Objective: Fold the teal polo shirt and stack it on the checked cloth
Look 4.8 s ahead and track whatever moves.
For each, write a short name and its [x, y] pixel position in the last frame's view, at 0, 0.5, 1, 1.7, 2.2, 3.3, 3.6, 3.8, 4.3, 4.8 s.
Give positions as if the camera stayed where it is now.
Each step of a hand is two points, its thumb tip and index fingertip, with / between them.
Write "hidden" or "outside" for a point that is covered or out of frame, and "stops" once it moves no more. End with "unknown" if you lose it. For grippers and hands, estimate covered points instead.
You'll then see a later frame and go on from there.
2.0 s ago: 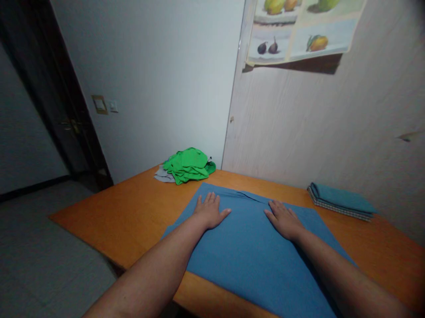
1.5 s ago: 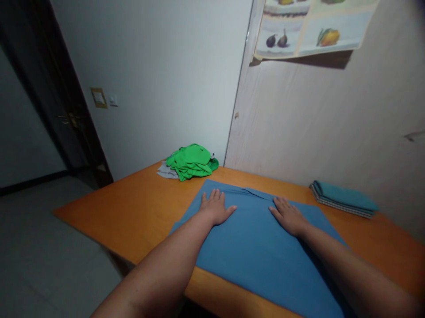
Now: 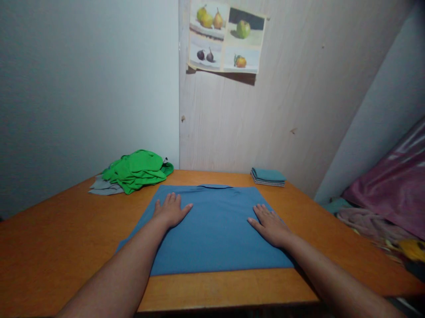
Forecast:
teal polo shirt: [212, 226] [212, 226] [212, 226] [212, 226] [212, 226] [214, 229] [213, 228] [213, 228] [221, 233] [228, 242]
left hand: [192, 205]/[179, 197] [191, 204]/[180, 196] [191, 204]/[180, 196] [192, 205]/[181, 197] [178, 199]/[171, 198] [176, 195]/[177, 192] [177, 194]/[176, 192] [178, 192]/[178, 192] [165, 204]/[167, 207] [159, 229]/[161, 233]

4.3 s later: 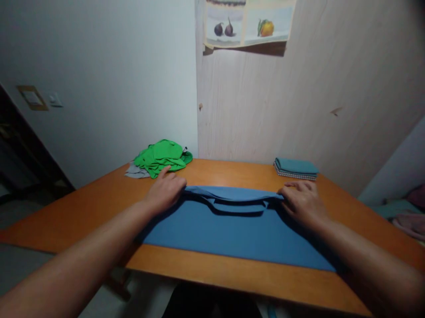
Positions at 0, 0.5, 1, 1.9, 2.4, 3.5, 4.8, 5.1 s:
teal polo shirt: [234, 221] [239, 232] [235, 234] [235, 238] [238, 246] stops
left hand: [181, 188]/[183, 191] [175, 210]/[177, 214] [165, 235]/[166, 235] [162, 237]/[162, 234] [233, 214]/[231, 203] [242, 233]/[234, 210] [238, 231]/[230, 210] [196, 215]/[191, 203]
right hand: [282, 200]/[281, 198] [299, 222]/[292, 217] [316, 245]/[307, 241] [348, 260]/[329, 248] [265, 205]/[259, 202] [272, 214]/[283, 206] [241, 227]/[248, 211] [239, 227]/[247, 211]

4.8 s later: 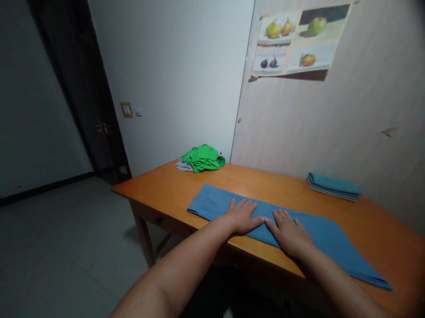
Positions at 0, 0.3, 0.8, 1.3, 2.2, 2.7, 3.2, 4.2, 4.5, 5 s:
left hand: [266, 220]/[258, 205] [230, 202]/[225, 194] [196, 186]/[196, 190] [210, 190]/[204, 190] [211, 189]/[209, 191] unknown

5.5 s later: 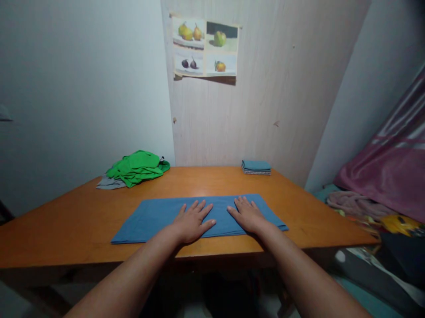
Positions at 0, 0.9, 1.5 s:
right hand: [227, 209]/[234, 200] [263, 200]/[268, 205] [264, 209]/[268, 212]

